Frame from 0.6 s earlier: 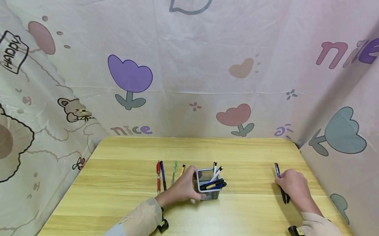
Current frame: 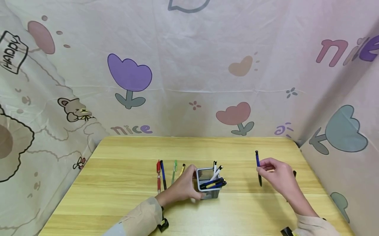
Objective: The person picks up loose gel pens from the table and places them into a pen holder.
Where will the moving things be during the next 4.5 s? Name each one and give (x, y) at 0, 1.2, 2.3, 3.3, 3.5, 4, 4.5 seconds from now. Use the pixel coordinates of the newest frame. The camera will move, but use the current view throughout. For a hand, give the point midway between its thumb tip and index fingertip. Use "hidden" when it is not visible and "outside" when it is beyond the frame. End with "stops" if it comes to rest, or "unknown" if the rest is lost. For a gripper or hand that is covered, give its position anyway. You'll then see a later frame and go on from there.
blue pen with black grip: (259, 168) (226, 169) (215, 181) stops
black pen: (294, 174) (294, 174) (294, 174) (294, 174) (294, 174) (289, 185) (292, 187)
right hand: (256, 169) (225, 170) (234, 171) (286, 172) (291, 174) (289, 185) (290, 184)

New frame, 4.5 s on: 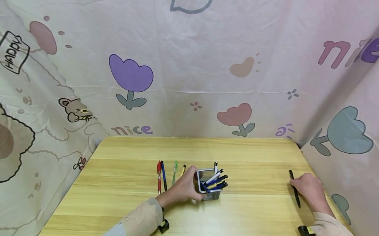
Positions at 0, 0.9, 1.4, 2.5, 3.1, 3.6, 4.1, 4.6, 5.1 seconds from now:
black pen: (295, 189) (286, 180) (266, 172) (232, 171) (223, 172) (216, 180) stops
right hand: (292, 186) (283, 175) (263, 169) (231, 171) (222, 173) (227, 172) (226, 178) (213, 188) (211, 189)

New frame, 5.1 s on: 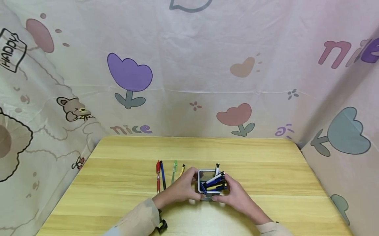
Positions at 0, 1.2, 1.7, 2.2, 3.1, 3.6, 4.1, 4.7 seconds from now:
red pen: (158, 176) (158, 177) (152, 175) (155, 168) (196, 166) (204, 167) (206, 173) (212, 179)
left hand: (199, 189) (153, 177) (149, 175) (152, 167) (193, 167) (202, 169) (205, 176) (182, 164)

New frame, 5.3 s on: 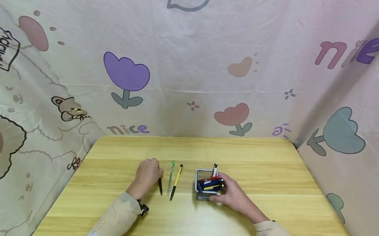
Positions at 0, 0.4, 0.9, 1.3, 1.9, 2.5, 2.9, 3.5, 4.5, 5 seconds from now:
blue pen with black grip: (160, 180) (156, 179) (159, 168) (163, 162) (178, 160) (196, 168) (203, 179) (205, 187) stops
left hand: (153, 173) (151, 175) (152, 175) (157, 166) (175, 162) (192, 174) (200, 181) (199, 182) (166, 174) (164, 178)

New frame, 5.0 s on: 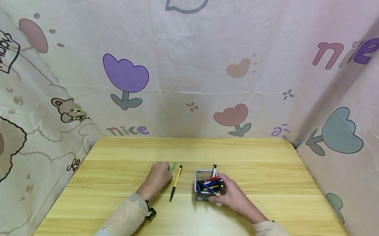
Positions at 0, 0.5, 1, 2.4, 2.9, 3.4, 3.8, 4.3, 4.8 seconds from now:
translucent green pen: (171, 170) (171, 169) (178, 163) (207, 171) (208, 177) stops
left hand: (163, 178) (164, 175) (173, 166) (203, 173) (202, 178) (191, 170) (179, 168) (175, 175) (169, 180)

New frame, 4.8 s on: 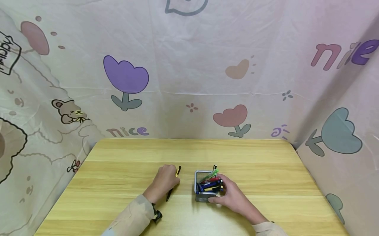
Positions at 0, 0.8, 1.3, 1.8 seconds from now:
yellow pen with black grip: (174, 184) (184, 169) (191, 166) (192, 173)
left hand: (169, 181) (179, 171) (189, 167) (195, 171)

